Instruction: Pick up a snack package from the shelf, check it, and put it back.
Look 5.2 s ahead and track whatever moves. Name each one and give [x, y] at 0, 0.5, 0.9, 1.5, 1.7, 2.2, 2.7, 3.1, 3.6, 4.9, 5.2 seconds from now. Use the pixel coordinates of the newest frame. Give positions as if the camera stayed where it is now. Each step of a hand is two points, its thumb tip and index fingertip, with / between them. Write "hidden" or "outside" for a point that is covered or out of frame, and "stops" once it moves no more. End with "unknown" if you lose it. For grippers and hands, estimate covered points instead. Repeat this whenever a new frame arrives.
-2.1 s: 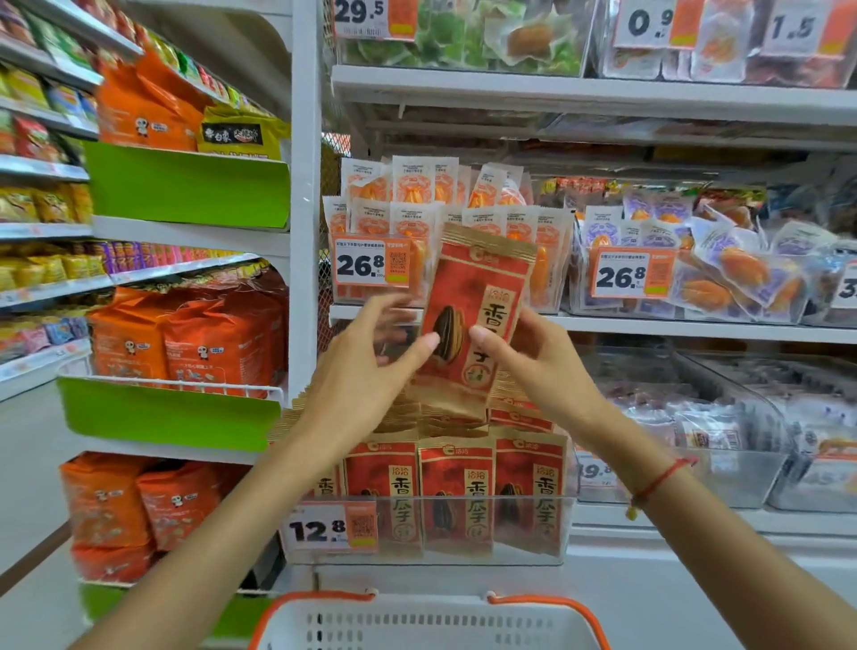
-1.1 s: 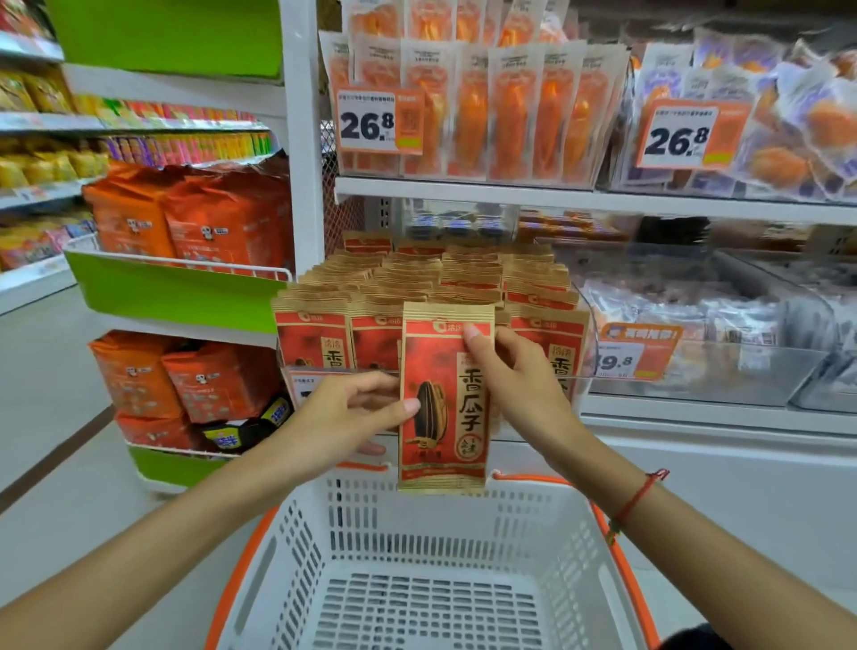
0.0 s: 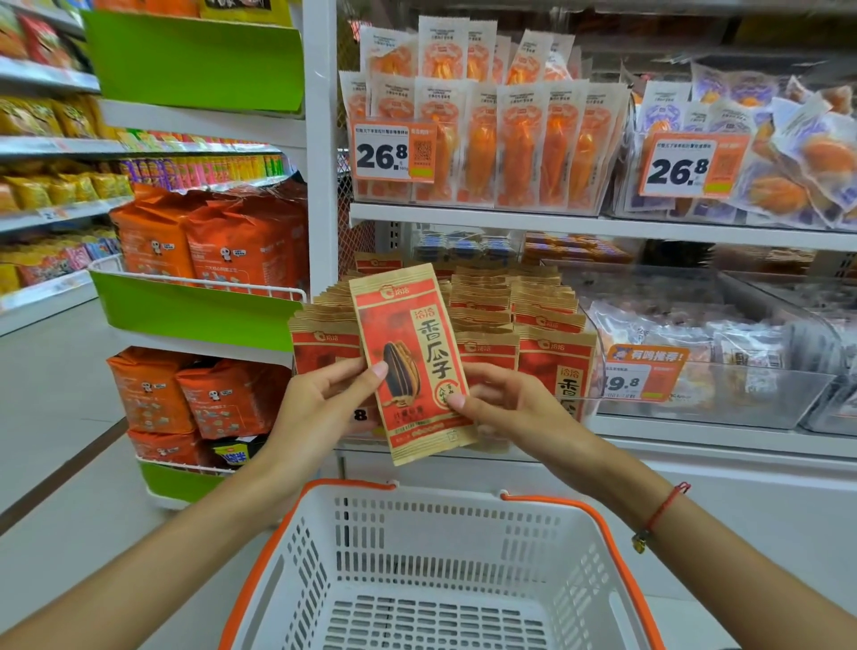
red and tan sunflower seed packet: [412, 363] [439, 381] [444, 400] [429, 368] [416, 369] [443, 404] [450, 399] [415, 356] [400, 364] [444, 244] [457, 222]
left hand: [382, 365]/[396, 353] [406, 380]/[399, 348] [421, 402]/[401, 392] [412, 372]/[405, 351] [374, 354]/[368, 335] [420, 401]/[411, 354] [424, 398]/[413, 354] [391, 361]/[377, 329] [398, 374]/[376, 352] [419, 252]/[401, 232] [431, 227]/[428, 208]
right hand: [452, 400]/[437, 371] [429, 431]/[418, 388] [442, 458]/[417, 410] [401, 442]/[453, 379] [422, 404]/[455, 329] [461, 359]/[484, 366] [476, 344]/[488, 360] [452, 386]/[459, 310] [399, 435]/[414, 349] [480, 268]/[474, 222] [488, 240]/[481, 219]

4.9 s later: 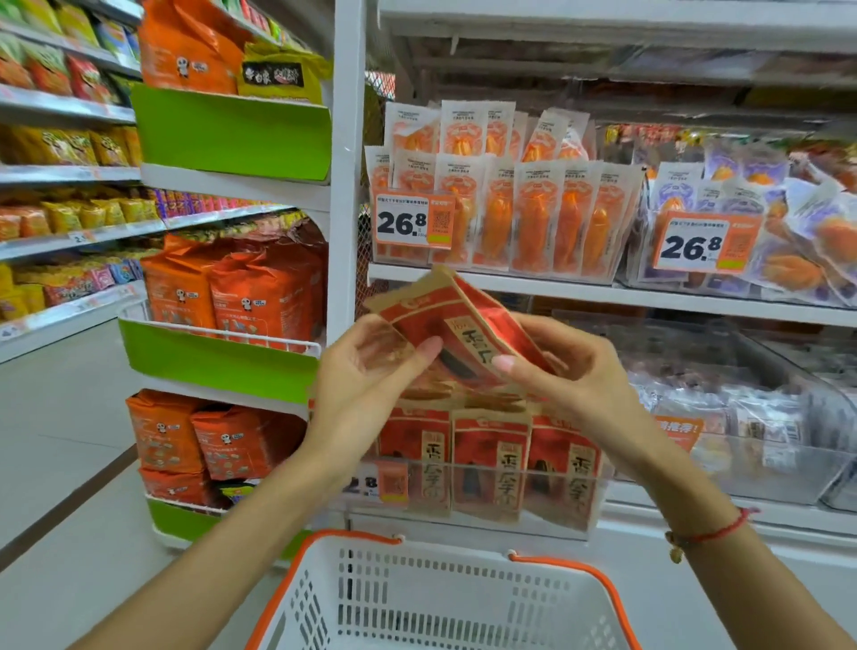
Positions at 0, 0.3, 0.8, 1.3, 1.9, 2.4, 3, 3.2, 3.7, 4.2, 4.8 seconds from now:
red and tan sunflower seed packet: [462, 338] [474, 300] [478, 318] [498, 347] [495, 378] hidden hidden hidden hidden hidden hidden
red and tan sunflower seed packet: hidden hidden hidden hidden hidden hidden hidden [494, 362] [492, 332] [470, 271] [455, 480]
left hand: [438, 345]/[420, 320] [448, 303]/[446, 284] [456, 304]/[449, 306] [471, 325]/[467, 317] [469, 352]/[490, 347] [465, 349]/[489, 349] [458, 351]/[486, 353] [459, 351]/[485, 348] [472, 339]/[458, 301] [450, 281]/[441, 262] [431, 464]/[438, 444]
right hand: [497, 366]/[491, 318] [503, 321]/[497, 296] [499, 324]/[501, 292] [509, 326]/[513, 304] [503, 363]/[502, 364] [504, 363]/[512, 357] [516, 344]/[514, 347] [501, 351]/[506, 350] [506, 304]/[506, 303] [510, 305]/[542, 249] [453, 444]/[470, 429]

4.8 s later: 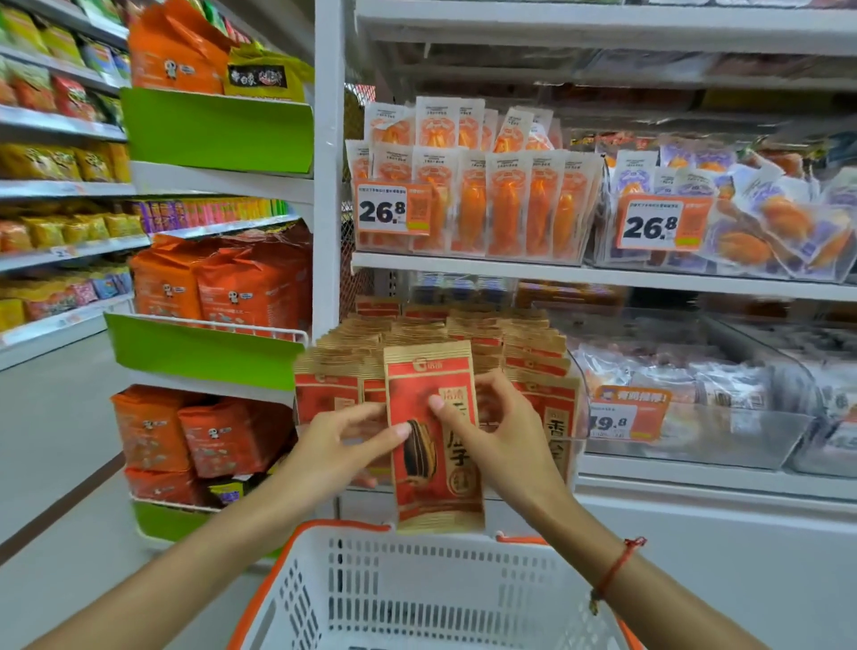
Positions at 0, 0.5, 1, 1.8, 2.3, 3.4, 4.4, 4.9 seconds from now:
red and tan sunflower seed packet: [434, 436] [446, 448] [425, 398] [443, 408] [451, 419] [455, 448] [418, 395] [459, 370]
left hand: [411, 422]/[418, 404] [427, 445]/[429, 438] [403, 406]/[406, 393] [406, 411]/[403, 393] [445, 426]/[449, 389] [434, 445]/[446, 424] [421, 424]/[407, 409] [414, 384]/[414, 358]
right hand: [431, 400]/[447, 390] [475, 383]/[461, 398] [443, 429]/[446, 379] [431, 462]/[436, 393] [410, 472]/[449, 417] [481, 384]/[498, 395] [408, 468]/[436, 371] [479, 411]/[456, 372]

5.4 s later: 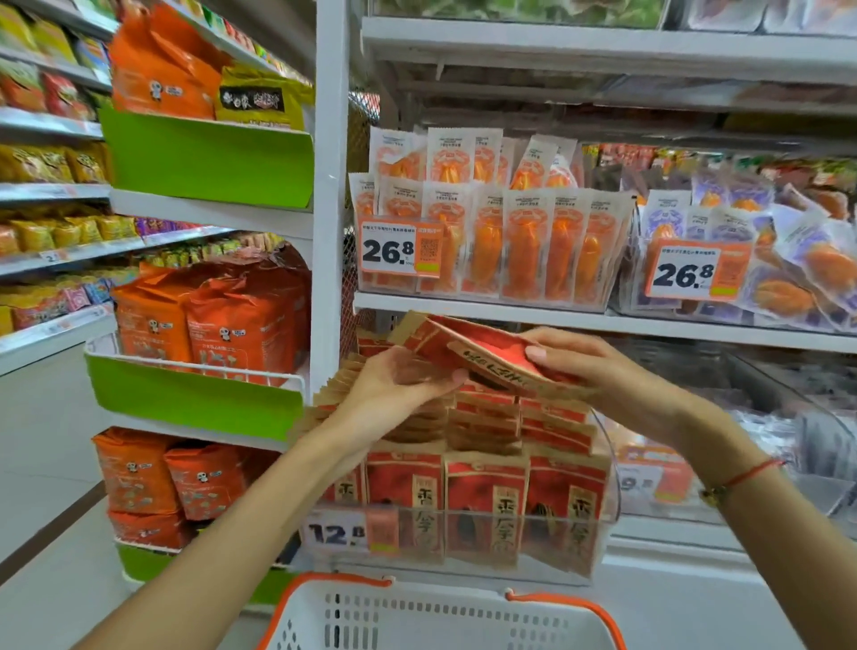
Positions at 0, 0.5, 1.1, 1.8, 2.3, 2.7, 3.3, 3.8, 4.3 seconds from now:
red and tan sunflower seed packet: [485, 357] [468, 342] [490, 372] hidden hidden hidden hidden hidden hidden
red and tan sunflower seed packet: hidden hidden hidden hidden hidden [487, 379] [495, 330] [450, 476] [436, 600]
left hand: [467, 376]/[457, 364] [454, 360]/[449, 338] [480, 378]/[464, 364] [470, 379]/[469, 379] [475, 372]/[470, 373] [471, 368]/[467, 351] [469, 290]/[462, 277] [411, 424]/[422, 431] [412, 540]/[418, 537]
right hand: [527, 354]/[497, 356] [503, 322]/[487, 337] [491, 358]/[490, 350] [491, 398]/[490, 394] [491, 384]/[499, 378] [495, 365]/[498, 365] [513, 323]/[514, 310] [475, 431]/[466, 430] [439, 518]/[437, 509]

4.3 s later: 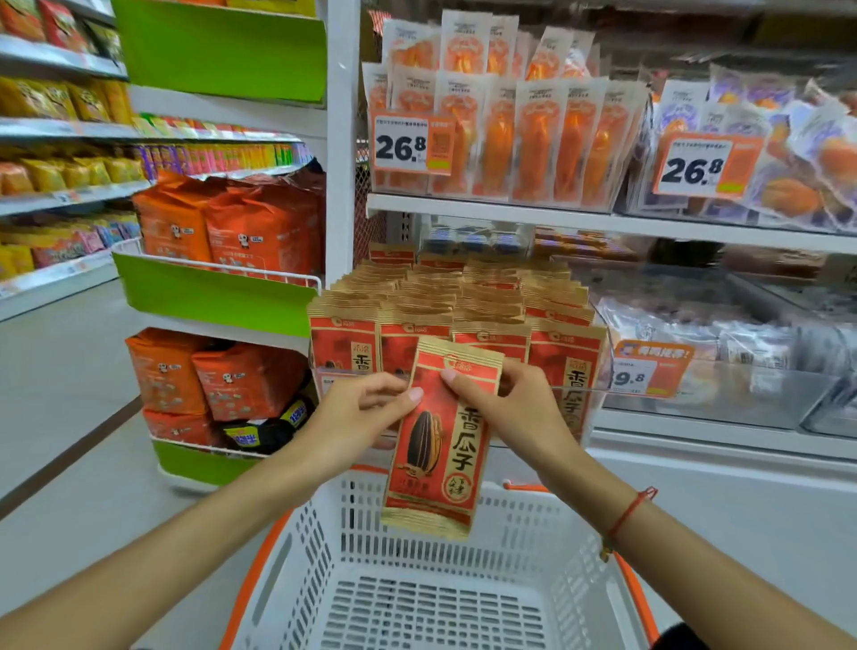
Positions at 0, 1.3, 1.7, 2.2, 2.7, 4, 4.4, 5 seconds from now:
red and tan sunflower seed packet: [443, 437] [426, 366] [451, 380] [449, 390] [455, 368] [420, 333] [437, 354] [479, 321]
left hand: [423, 389]/[427, 389] [399, 351]/[405, 344] [421, 368]/[408, 352] [452, 369]/[454, 352] [425, 348]/[430, 335] [399, 337]/[396, 319] [455, 379]/[432, 354] [456, 327]/[452, 294]
right hand: [447, 371]/[445, 366] [460, 407]/[447, 359] [442, 407]/[440, 361] [408, 451]/[453, 388] [445, 372]/[498, 332] [422, 400]/[422, 324] [415, 405]/[450, 353] [496, 356]/[468, 320]

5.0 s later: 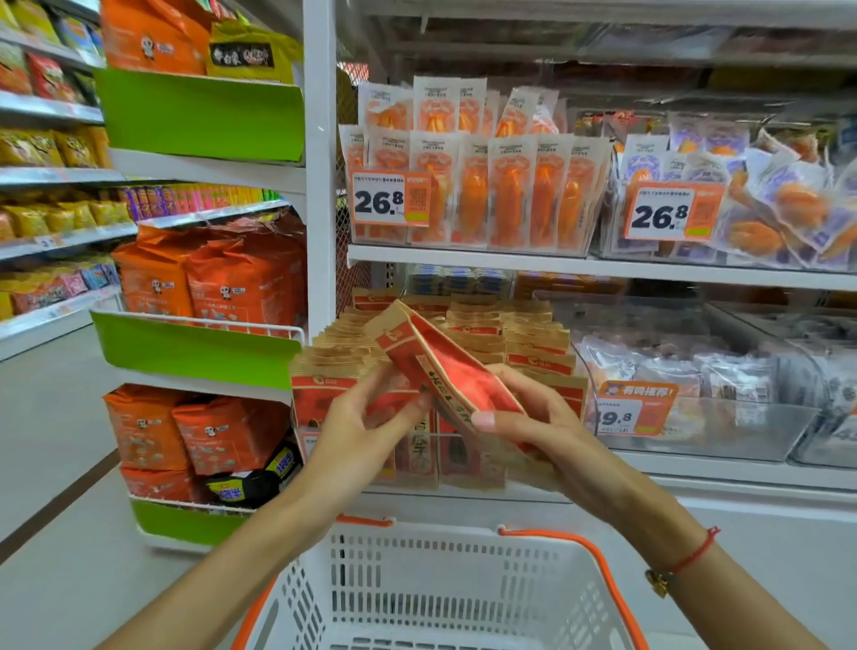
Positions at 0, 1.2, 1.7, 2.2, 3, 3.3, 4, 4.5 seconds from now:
red and tan sunflower seed packet: [458, 385] [440, 286] [470, 293] [475, 322] hidden hidden hidden hidden
red and tan sunflower seed packet: hidden hidden hidden hidden hidden hidden [480, 318] [476, 284]
left hand: [435, 393]/[431, 354] [407, 290]/[406, 280] [447, 271]/[447, 268] [457, 289]/[464, 280] [454, 314]/[465, 331] [458, 302]/[461, 316] [467, 302]/[467, 300] [451, 248]/[456, 239]
right hand: [475, 427]/[448, 384] [467, 291]/[462, 276] [490, 266]/[492, 260] [482, 299]/[483, 300] [485, 331]/[484, 324] [487, 326]/[490, 328] [490, 304]/[492, 301] [488, 290]/[494, 282]

